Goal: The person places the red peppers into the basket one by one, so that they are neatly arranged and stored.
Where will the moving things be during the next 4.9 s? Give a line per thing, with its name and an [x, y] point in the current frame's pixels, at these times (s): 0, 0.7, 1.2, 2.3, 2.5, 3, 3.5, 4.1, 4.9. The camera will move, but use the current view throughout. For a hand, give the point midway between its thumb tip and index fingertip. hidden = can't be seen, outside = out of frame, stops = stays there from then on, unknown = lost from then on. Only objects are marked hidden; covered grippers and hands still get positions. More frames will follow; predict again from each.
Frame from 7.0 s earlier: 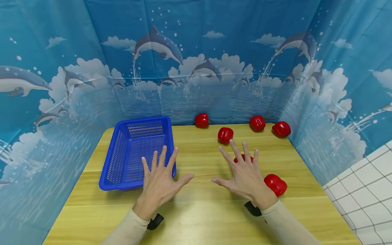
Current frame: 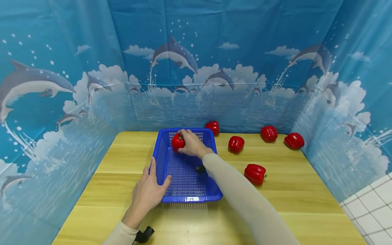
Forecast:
right hand: [183, 142] [180, 143] [184, 140] [206, 149] [210, 152] [215, 158] [223, 161] [235, 161] [252, 165]

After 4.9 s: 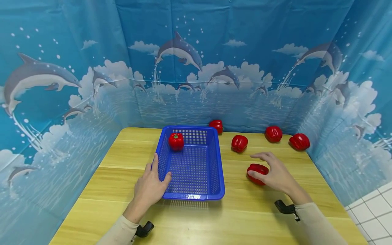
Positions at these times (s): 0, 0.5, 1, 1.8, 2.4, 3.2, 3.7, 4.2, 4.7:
red bell pepper: [257, 174] [257, 174] [258, 172] [256, 173] [254, 173] [249, 171] [243, 169] [238, 163] [234, 157]
right hand: [255, 165] [259, 168] [261, 172] [261, 173] [258, 173] [254, 171] [249, 169] [244, 163] [241, 156]

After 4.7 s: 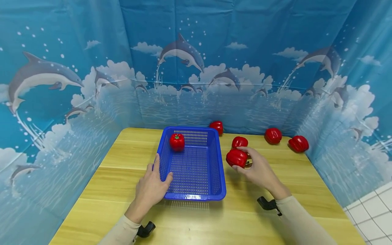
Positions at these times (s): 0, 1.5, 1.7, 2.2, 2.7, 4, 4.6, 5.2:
red bell pepper: [236, 158] [216, 141] [213, 139] [206, 135] [200, 131] [194, 133] [193, 137] [192, 143]
right hand: [242, 157] [221, 140] [217, 138] [211, 134] [204, 129] [198, 130] [198, 136] [198, 140]

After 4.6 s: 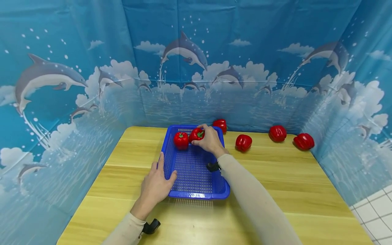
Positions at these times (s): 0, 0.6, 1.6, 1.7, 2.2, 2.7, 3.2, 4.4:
right hand: [201, 134] [201, 139] [203, 135] [203, 135] [207, 132] [211, 133] [220, 132] [249, 134]

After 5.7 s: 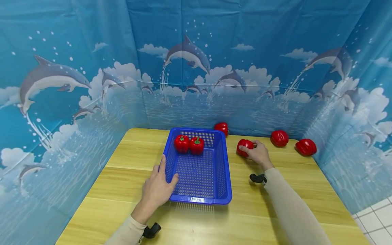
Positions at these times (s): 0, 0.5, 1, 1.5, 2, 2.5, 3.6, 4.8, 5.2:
red bell pepper: [246, 148] [245, 149] [241, 149] [239, 146] [236, 143] [234, 140] [215, 142] [191, 148] [187, 152]
right hand: [252, 144] [251, 147] [248, 146] [244, 144] [242, 142] [239, 137] [218, 141] [195, 147] [191, 151]

